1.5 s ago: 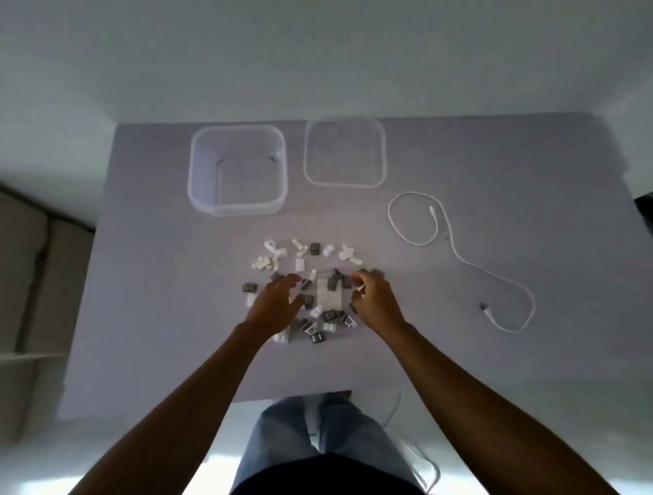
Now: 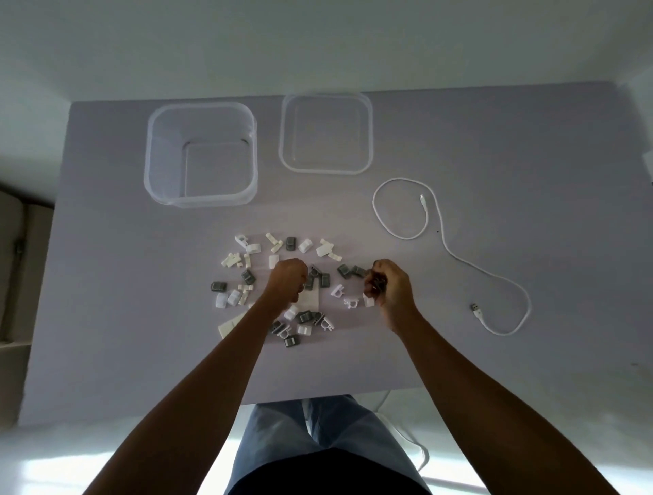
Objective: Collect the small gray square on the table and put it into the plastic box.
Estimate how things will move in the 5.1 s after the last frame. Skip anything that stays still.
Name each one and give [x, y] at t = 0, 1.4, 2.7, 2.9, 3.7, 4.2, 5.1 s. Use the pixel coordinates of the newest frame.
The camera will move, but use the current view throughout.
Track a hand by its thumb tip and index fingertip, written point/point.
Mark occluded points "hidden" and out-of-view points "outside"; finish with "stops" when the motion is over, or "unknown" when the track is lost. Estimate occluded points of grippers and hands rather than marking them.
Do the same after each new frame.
bunch of small gray clips: [303, 278] [311, 268] [270, 273] [243, 281] hidden hidden [207, 256]
bunch of small gray clips: [375, 283] [356, 266] [343, 269] [332, 272] [288, 278] [262, 268] [289, 274]
left hand: [300, 274]/[302, 280] [317, 270]/[318, 260] [283, 255]/[280, 263] [256, 268]/[261, 269] [212, 267]/[193, 295] [216, 274]/[204, 289] [223, 241]/[220, 258]
right hand: [372, 271]/[372, 274] [341, 264]/[352, 266] [324, 269]/[338, 279] [322, 277]/[334, 281] [282, 259]/[283, 268] [243, 266]/[253, 279] [291, 259]/[287, 269]

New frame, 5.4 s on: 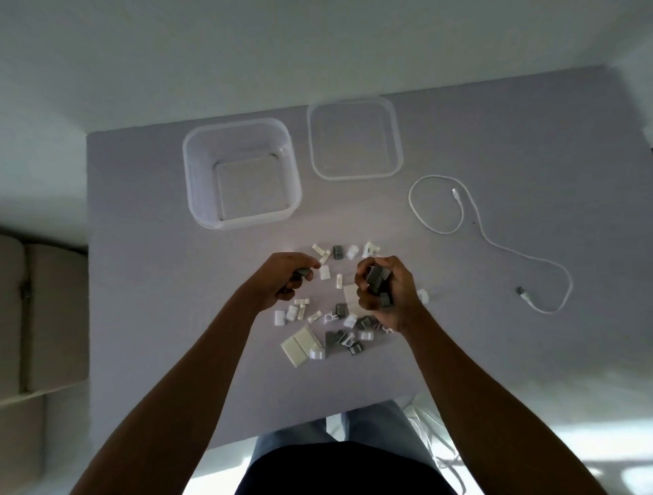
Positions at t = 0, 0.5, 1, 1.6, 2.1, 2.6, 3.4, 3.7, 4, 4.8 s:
bunch of small gray clips: [299, 276] [337, 249] [339, 245] [308, 292] [243, 234] [239, 199] [232, 215] stops
bunch of small gray clips: [379, 283] [400, 308] [393, 307] [345, 310] [342, 269] [255, 177] [242, 204] [242, 206] [246, 212] [246, 212]
left hand: [313, 263]/[317, 271] [348, 251]/[325, 252] [340, 247]/[334, 259] [310, 295]/[306, 310] [248, 233]/[247, 247] [240, 200]/[227, 203] [224, 218]/[220, 215] [218, 212]/[217, 210] [241, 218]/[236, 217] [293, 304]/[305, 299]
right hand: [373, 261]/[363, 273] [386, 287]/[395, 301] [379, 286]/[381, 295] [346, 306]/[336, 298] [321, 261]/[327, 270] [255, 170]/[256, 181] [237, 208]/[240, 209] [251, 209]/[241, 203] [261, 195]/[249, 185] [373, 326]/[364, 316]

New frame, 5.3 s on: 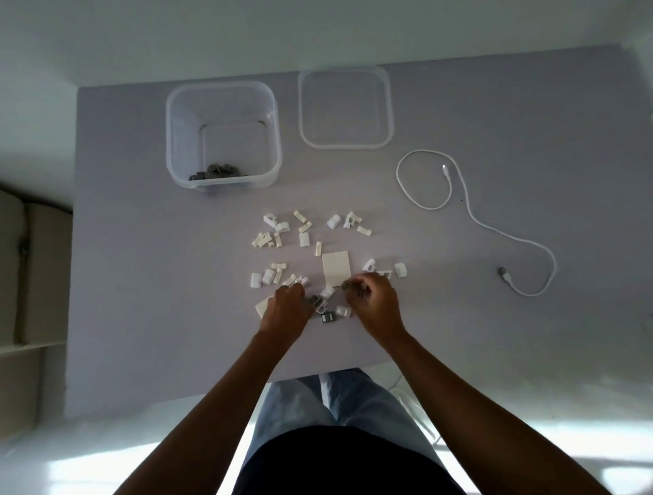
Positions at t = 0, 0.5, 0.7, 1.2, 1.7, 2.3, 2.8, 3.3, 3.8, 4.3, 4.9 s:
bunch of small gray clips: [311, 301] [301, 302] [304, 301] [312, 300] [315, 301] [303, 297] [233, 223] [198, 148] [218, 164] [199, 176] [199, 176]
bunch of small gray clips: [356, 289] [363, 292] [364, 291] [367, 297] [345, 311] [327, 310] [313, 234] [242, 152] [234, 171] [224, 168] [212, 177]
left hand: [311, 298]/[303, 292] [298, 290]/[310, 300] [313, 283]/[308, 304] [324, 300]/[317, 295] [321, 308]/[323, 289] [310, 297]/[301, 287] [241, 214]/[245, 216] [198, 126]/[204, 146] [211, 163]/[208, 168] [179, 136]/[170, 124] [173, 167]/[174, 160]
right hand: [347, 289]/[349, 285] [370, 288]/[372, 290] [356, 294]/[363, 282] [368, 296]/[358, 292] [332, 314]/[336, 311] [321, 308]/[324, 303] [320, 234]/[309, 231] [237, 134]/[229, 142] [230, 161]/[232, 167] [235, 170]/[224, 166] [220, 181]/[213, 164]

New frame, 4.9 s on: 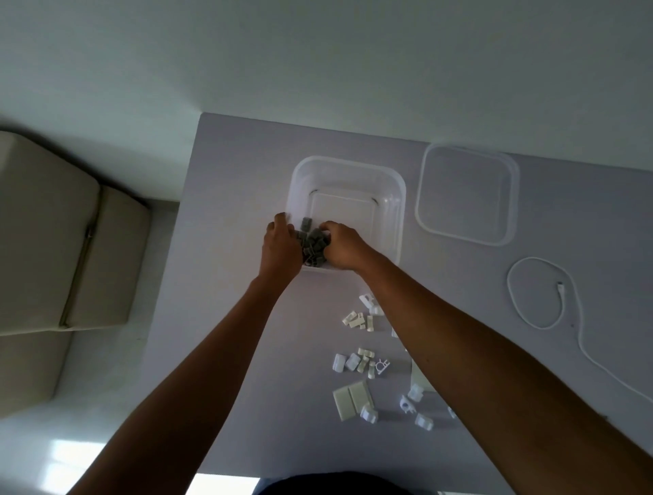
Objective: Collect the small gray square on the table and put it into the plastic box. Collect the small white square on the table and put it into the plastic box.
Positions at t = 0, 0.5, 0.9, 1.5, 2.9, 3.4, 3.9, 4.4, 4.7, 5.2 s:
bunch of small gray clips: [321, 245] [333, 257] stops
bunch of small white clips: [368, 303] [368, 303] [368, 303] [348, 297] [335, 350] [346, 354] [351, 350] [332, 340] [334, 344] [359, 338]
bunch of small white clips: [397, 329] [397, 329] [397, 329] [378, 310] [387, 367] [381, 368] [387, 362] [423, 364] [422, 368] [431, 369]
left hand: [287, 229]/[287, 218] [316, 229]/[302, 212] [369, 319]/[382, 304] [357, 304]/[360, 293] [348, 367]/[333, 361] [355, 372]/[347, 368] [361, 373]/[350, 360] [343, 347]/[352, 364] [347, 354]/[355, 361] [369, 363]/[389, 355]
right hand: [328, 251]/[322, 227] [360, 252]/[350, 231] [430, 308]/[421, 297] [382, 319]/[382, 306] [379, 374]/[380, 352] [376, 372]/[376, 353] [380, 367]/[382, 353] [422, 356]/[411, 357] [422, 348]/[417, 371] [426, 349]/[425, 362]

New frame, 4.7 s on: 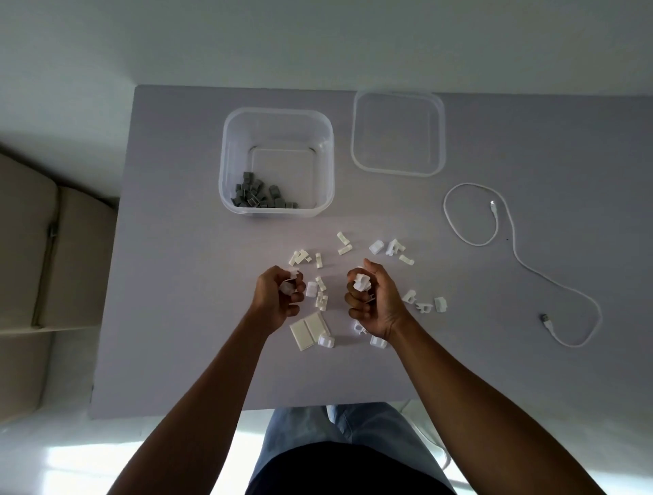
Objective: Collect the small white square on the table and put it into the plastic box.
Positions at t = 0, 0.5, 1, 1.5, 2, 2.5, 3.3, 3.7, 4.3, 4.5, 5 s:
bunch of small white clips: [289, 285] [310, 272] [298, 272] [313, 285] [326, 270] [326, 284] [336, 292] [330, 338] [349, 331] [353, 329] [365, 325]
bunch of small white clips: [362, 283] [370, 281] [378, 247] [380, 252] [390, 272] [404, 282] [396, 254] [399, 282] [434, 323] [428, 333] [412, 330]
left hand: [292, 280]/[300, 284] [308, 279]/[327, 270] [310, 268]/[302, 281] [315, 286]/[305, 286] [324, 265]/[317, 276] [329, 280]/[327, 281] [349, 302]/[342, 295] [335, 354]/[332, 325] [354, 315]/[356, 328] [357, 317]/[361, 325] [374, 324]/[360, 337]
right hand: [360, 264]/[355, 283] [364, 264]/[361, 273] [378, 251]/[375, 236] [379, 258]/[383, 245] [382, 259]/[386, 270] [398, 279]/[403, 276] [397, 258]/[390, 252] [396, 266]/[394, 279] [426, 300]/[425, 305] [419, 318]/[419, 316] [402, 326]/[407, 325]

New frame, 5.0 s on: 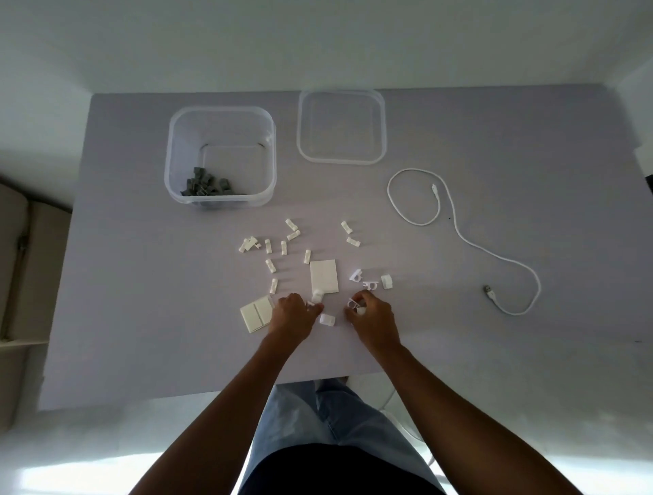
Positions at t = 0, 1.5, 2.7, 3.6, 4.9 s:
bunch of small white clips: [311, 303] [195, 154] [256, 191] [249, 187] [249, 187]
bunch of small white clips: [358, 306] [241, 171] [263, 181] stops
bunch of small white clips: [326, 319] [326, 319] [326, 319] [326, 319] [320, 289]
bunch of small white clips: [370, 283] [370, 283] [370, 283] [358, 288] [387, 286]
left hand: [320, 302]/[306, 314] [201, 138]/[202, 143] [252, 168]/[256, 178] [322, 297]/[338, 288] [327, 285]/[332, 283]
right hand: [348, 302]/[354, 302] [231, 183]/[238, 185] [309, 181]/[299, 182] [358, 304]/[359, 286] [387, 289]/[384, 280]

